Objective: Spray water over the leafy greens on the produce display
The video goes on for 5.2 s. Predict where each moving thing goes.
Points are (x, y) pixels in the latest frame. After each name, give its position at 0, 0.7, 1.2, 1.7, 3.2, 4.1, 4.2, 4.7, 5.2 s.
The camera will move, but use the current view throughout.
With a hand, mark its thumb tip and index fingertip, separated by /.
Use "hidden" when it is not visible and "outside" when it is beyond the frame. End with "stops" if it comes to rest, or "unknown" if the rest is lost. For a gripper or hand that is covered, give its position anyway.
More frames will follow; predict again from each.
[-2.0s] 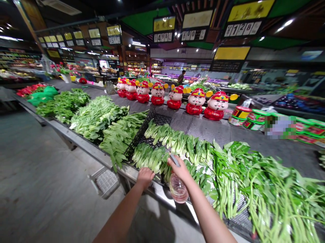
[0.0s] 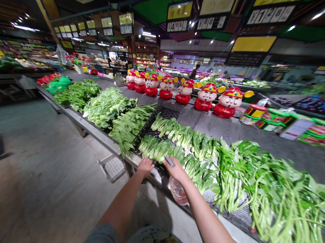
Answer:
clear pink spray bottle: (177, 186) (184, 196) (189, 200) (193, 205) (214, 194) (222, 192) (224, 196) (234, 207) (239, 213)
left hand: (153, 165)/(152, 165) (153, 165)/(152, 165) (154, 164)/(153, 163) (160, 168)/(159, 166) (176, 176)/(174, 173) stops
right hand: (164, 160)/(164, 163) (170, 168)/(171, 173) (177, 170)/(175, 173) (179, 172)/(182, 179) (206, 164)/(202, 166) (215, 161)/(211, 164) (217, 163)/(213, 168) (227, 173)/(221, 174) (232, 175)/(227, 180)

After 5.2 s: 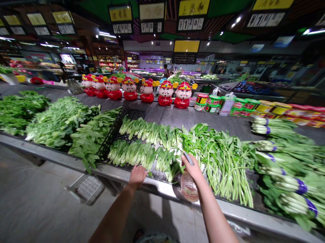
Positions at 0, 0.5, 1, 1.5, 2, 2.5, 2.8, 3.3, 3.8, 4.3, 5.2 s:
clear pink spray bottle: (189, 183) (193, 182) (198, 190) (195, 205) (192, 204) (191, 204) (188, 203) (181, 202) (177, 208) (170, 205) (188, 210)
left hand: (147, 171)/(146, 172) (147, 171)/(146, 172) (147, 171)/(146, 172) (147, 172)/(146, 172) (147, 172)/(146, 173) (147, 172)/(146, 171) (145, 173)/(144, 171) (142, 173)/(139, 174) (142, 174)/(139, 174) (142, 174)/(140, 173) (147, 173)/(146, 170)
right hand: (182, 155)/(181, 160) (189, 156)/(187, 158) (191, 161)/(189, 162) (184, 172)/(186, 179) (181, 173)/(180, 175) (179, 174)/(179, 176) (174, 173)/(174, 176) (166, 174)/(166, 175) (161, 179)/(162, 181) (157, 177)/(158, 180) (173, 178)/(174, 183)

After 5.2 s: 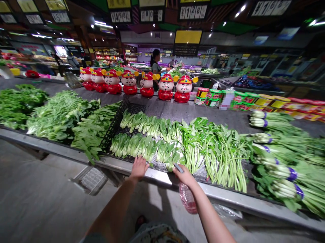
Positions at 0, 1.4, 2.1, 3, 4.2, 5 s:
clear pink spray bottle: (187, 194) (203, 195) (198, 171) (191, 168) (179, 159) (189, 168)
left hand: (148, 164)/(147, 161) (165, 167)/(164, 159) (165, 168)/(163, 161) stops
right hand: (173, 168)/(174, 172) (191, 166)/(190, 168) (193, 147)/(192, 151) (185, 144)/(184, 149) (171, 138)/(171, 142) (182, 144)/(181, 149)

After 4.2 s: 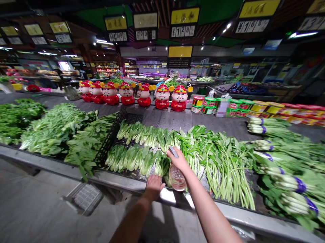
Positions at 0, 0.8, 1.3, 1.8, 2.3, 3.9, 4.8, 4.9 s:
clear pink spray bottle: (177, 173) (187, 184) (197, 188) (203, 190) (216, 193) (250, 210) (264, 204) (271, 205)
left hand: (163, 183)/(162, 177) (163, 183)/(162, 177) (163, 183)/(161, 177) (163, 183)/(162, 177) (167, 181)/(165, 177) (178, 185)/(175, 181) (190, 188)/(189, 178) (190, 188)/(190, 179)
right hand: (167, 151)/(168, 154) (179, 157)/(179, 162) (190, 159)/(189, 164) (196, 161)/(195, 165) (209, 162)/(208, 168) (242, 174)/(236, 175) (253, 169)/(248, 169) (259, 170)/(252, 168)

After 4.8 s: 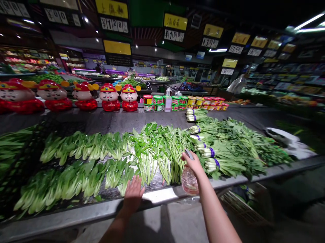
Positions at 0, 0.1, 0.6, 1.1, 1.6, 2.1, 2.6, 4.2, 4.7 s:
clear pink spray bottle: (190, 178) (194, 176) (199, 177) (207, 171) (209, 175) (216, 198) (220, 208) (206, 181) (199, 181)
right hand: (183, 153)/(182, 153) (186, 152)/(184, 151) (189, 153)/(188, 155) (199, 150)/(197, 153) (201, 153)/(199, 155) (203, 170)/(204, 176) (204, 179)/(205, 183) (196, 156)/(194, 158) unknown

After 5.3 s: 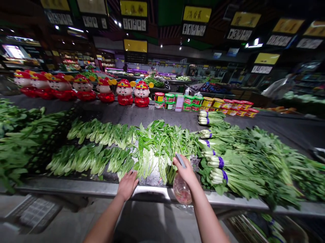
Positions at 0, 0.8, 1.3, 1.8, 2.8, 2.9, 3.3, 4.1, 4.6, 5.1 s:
clear pink spray bottle: (182, 186) (164, 198) (156, 212) (157, 218) (163, 213) (163, 212) (167, 215) (166, 218) (185, 229) (192, 232)
left hand: (138, 180)/(138, 173) (128, 180)/(129, 176) stops
right hand: (174, 158)/(173, 160) (157, 168)/(157, 167) (148, 179)/(148, 177) (148, 184)/(149, 182) (155, 180)/(154, 178) (154, 181)/(154, 177) (158, 183)/(158, 181) (162, 182)/(161, 183) (179, 190)/(179, 195) (188, 191)/(188, 196)

